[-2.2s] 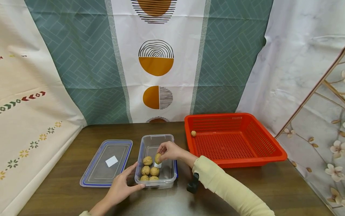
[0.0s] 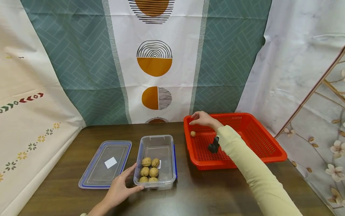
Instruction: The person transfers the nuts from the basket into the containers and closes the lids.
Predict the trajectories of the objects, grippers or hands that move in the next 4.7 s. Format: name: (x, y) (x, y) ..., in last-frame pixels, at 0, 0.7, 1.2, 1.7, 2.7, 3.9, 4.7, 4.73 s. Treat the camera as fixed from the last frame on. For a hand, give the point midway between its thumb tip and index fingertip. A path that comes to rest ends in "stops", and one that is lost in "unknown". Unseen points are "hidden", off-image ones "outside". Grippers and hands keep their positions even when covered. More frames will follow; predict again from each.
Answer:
small walnut: (193, 134) (193, 134) (193, 133) (186, 122) (150, 149) (152, 156) (156, 154) (156, 154)
right hand: (189, 121) (192, 134) (192, 133) (184, 123) (149, 151) (150, 154) (168, 170) (168, 170)

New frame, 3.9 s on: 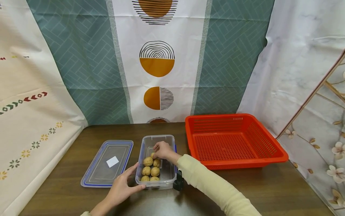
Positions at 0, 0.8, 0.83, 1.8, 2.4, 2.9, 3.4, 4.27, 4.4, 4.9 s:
clear plastic lid with blue rim: (108, 163) (108, 163) (108, 163) (108, 163) (108, 163) (110, 163) (109, 164) (141, 156) (148, 158) (150, 159)
left hand: (140, 175) (141, 174) (141, 174) (129, 165) (87, 164) (90, 170) (90, 171) (118, 161) (125, 162) (129, 160)
right hand: (152, 154) (169, 170) (170, 170) (171, 170) (171, 170) (172, 171) (173, 170) (168, 163) (168, 161) (172, 161)

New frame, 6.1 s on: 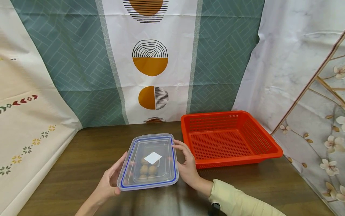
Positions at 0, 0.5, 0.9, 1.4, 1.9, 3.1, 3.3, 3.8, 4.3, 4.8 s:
clear plastic lid with blue rim: (149, 161) (148, 160) (145, 160) (145, 163) (143, 161) (150, 152) (151, 154) (153, 155) (154, 157) (155, 157)
left hand: (120, 170) (127, 168) (126, 164) (125, 160) (123, 158) (131, 151) (132, 152) (136, 153) stops
right hand: (168, 154) (168, 154) (166, 154) (166, 155) (165, 153) (166, 146) (166, 148) (167, 148) (168, 150) (169, 151)

